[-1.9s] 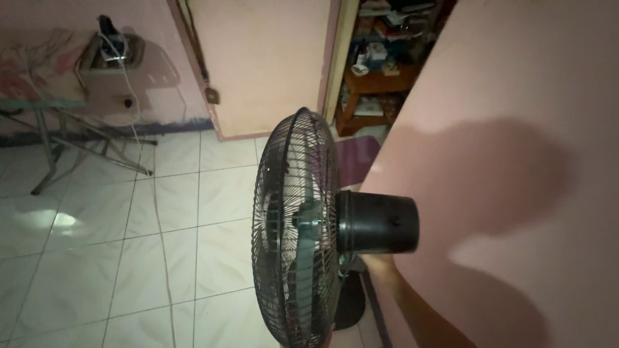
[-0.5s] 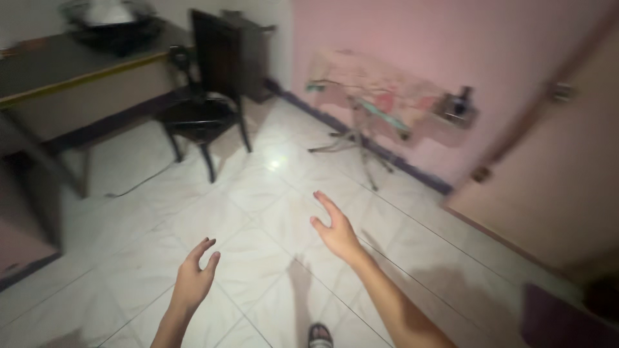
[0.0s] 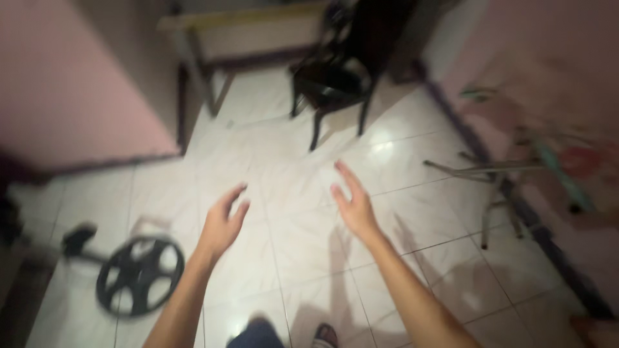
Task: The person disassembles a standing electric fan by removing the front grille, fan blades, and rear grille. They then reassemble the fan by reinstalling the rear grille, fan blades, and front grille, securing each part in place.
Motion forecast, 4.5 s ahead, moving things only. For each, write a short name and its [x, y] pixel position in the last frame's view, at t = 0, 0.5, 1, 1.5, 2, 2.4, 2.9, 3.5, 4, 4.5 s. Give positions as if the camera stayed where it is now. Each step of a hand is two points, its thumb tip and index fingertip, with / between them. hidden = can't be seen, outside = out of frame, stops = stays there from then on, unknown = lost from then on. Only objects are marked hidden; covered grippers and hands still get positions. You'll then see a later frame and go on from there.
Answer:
left hand: [247, 208]/[242, 189] [248, 152]/[244, 140] [241, 69]/[238, 64] [234, 10]/[231, 7] outside outside outside outside outside [215, 1]/[211, 4]
right hand: [333, 193]/[337, 170] [299, 131]/[304, 112] [299, 66]/[303, 51] [285, 7]/outside outside outside outside outside outside outside

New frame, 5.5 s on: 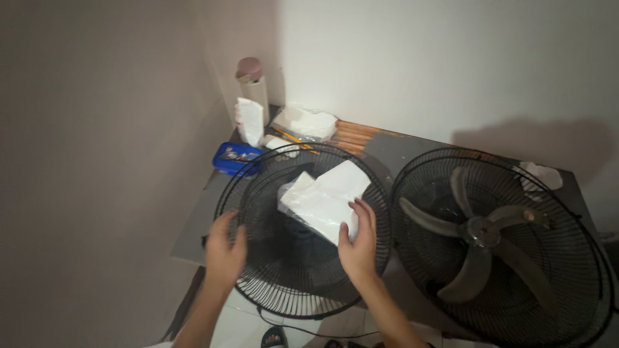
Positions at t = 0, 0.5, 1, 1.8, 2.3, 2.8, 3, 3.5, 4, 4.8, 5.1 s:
black wire rear fan grille: [303, 230] [303, 230] [303, 230] [322, 243] [315, 239] [311, 241] [311, 237] [316, 233] [307, 233] outside outside
white tissues in clear plastic pack: [324, 199] [339, 211] [418, 205] [467, 247] [467, 247] [467, 247] [467, 247] [467, 247] [467, 247] hidden hidden
black plastic grille lock nut: [206, 242] [206, 242] [206, 242] [206, 242] [206, 242] [206, 242] [206, 242] [224, 235] [199, 238] outside outside
left hand: [241, 228]/[233, 211] [244, 214]/[243, 197] [283, 214]/[287, 197] [262, 241]/[261, 227] [246, 251]/[245, 235] [218, 262]/[218, 248] [212, 258]/[210, 245] [228, 264]/[229, 232] [208, 245]/[193, 227] outside outside
right hand: [345, 224]/[352, 203] [342, 230]/[371, 201] [436, 226]/[457, 214] [332, 244]/[335, 224] [310, 250]/[317, 227] [307, 249]/[317, 225] [308, 245]/[320, 222] [315, 237]/[329, 217] [301, 233]/[316, 211] outside outside

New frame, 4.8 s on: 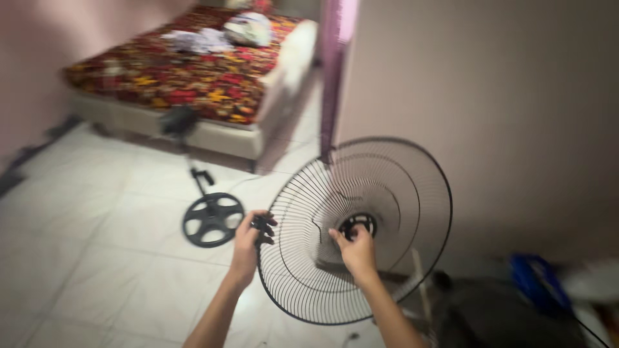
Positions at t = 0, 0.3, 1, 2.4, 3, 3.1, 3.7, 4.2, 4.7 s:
black wire rear fan grille: [355, 230] [267, 234] [134, 193] [72, 126] [127, 122] [128, 120] [128, 103] [145, 101] [149, 99]
black plastic grille lock nut: [260, 225] [160, 232] [21, 190] outside [71, 74] [79, 73] [94, 63] [112, 65] [109, 63]
left hand: [257, 231]/[268, 216] [165, 229]/[181, 224] [60, 194]/[58, 190] [40, 97]/[40, 91] [104, 99]/[103, 89] [110, 97]/[110, 87] [122, 87]/[122, 78] [134, 90]/[134, 79] [132, 91]/[133, 79]
right hand: [330, 229]/[350, 228] [252, 231]/[272, 232] [164, 212]/[169, 208] [175, 149]/[192, 150] [172, 180]/[180, 181] [171, 174]/[179, 177] [167, 148]/[179, 155] [172, 135]/[179, 142] [175, 132]/[191, 141]

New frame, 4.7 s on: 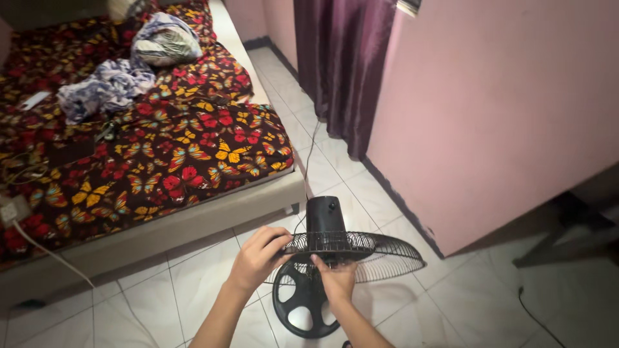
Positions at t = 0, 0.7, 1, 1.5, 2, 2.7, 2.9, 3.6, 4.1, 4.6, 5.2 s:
black wire rear fan grille: [340, 255] [324, 254] [323, 253] [322, 250] [323, 243] [320, 246] [324, 247] [321, 242] stops
black plastic grille lock nut: [281, 250] hidden hidden hidden hidden [321, 272] [323, 275] [334, 297] [335, 297] [339, 291] [331, 269]
left hand: [291, 260]/[289, 240] [299, 312]/[297, 294] [303, 253]/[307, 264] [325, 245]/[318, 259] [325, 240]/[321, 255] [322, 244]/[322, 251] [325, 243]/[329, 252] [321, 242]/[323, 246] [322, 243]/[325, 246] [323, 244]/[327, 248] [325, 241]/[329, 242]
right hand: [314, 260]/[337, 256] [306, 254]/[335, 247] [310, 255]/[334, 256] [319, 258]/[326, 251] [337, 268]/[341, 259] [314, 283]/[317, 267] [313, 282]/[318, 269] [325, 306]/[354, 281] [326, 294]/[341, 279] [331, 290]/[342, 281] [316, 270]/[334, 262]

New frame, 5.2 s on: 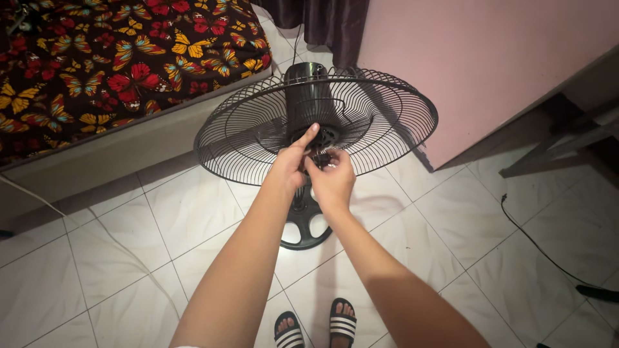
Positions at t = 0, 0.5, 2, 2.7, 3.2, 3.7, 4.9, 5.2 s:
black plastic grille lock nut: [324, 159] [328, 143] [324, 142] stops
left hand: [317, 127]/[320, 133] [318, 129]/[317, 141] [317, 131]/[313, 143] [319, 130]/[313, 140] [320, 131]/[305, 146] [320, 131]/[313, 141] stops
right hand: [307, 160]/[327, 153] [312, 147]/[335, 144] [321, 154]/[329, 141] [316, 140]/[329, 146] [322, 141]/[334, 144] [331, 140]/[325, 150] [321, 136]/[321, 152] [319, 139]/[317, 142]

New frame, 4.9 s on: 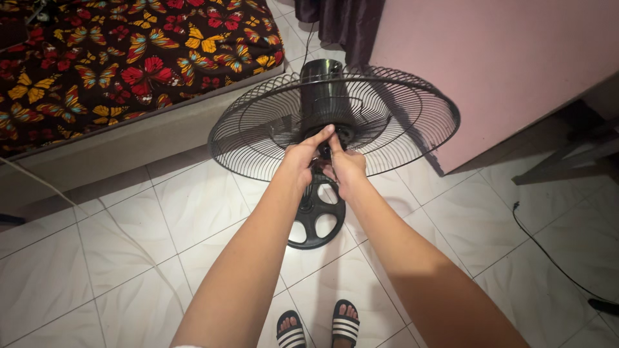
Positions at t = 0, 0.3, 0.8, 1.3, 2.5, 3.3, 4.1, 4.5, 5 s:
right hand: [331, 136]/[330, 152] [329, 139]/[327, 142] [340, 141]/[339, 143] [342, 144]/[338, 144] [326, 144]/[343, 143] [325, 144]/[333, 157] [339, 136]/[335, 145] [330, 139]/[330, 144] [336, 134]/[322, 158]

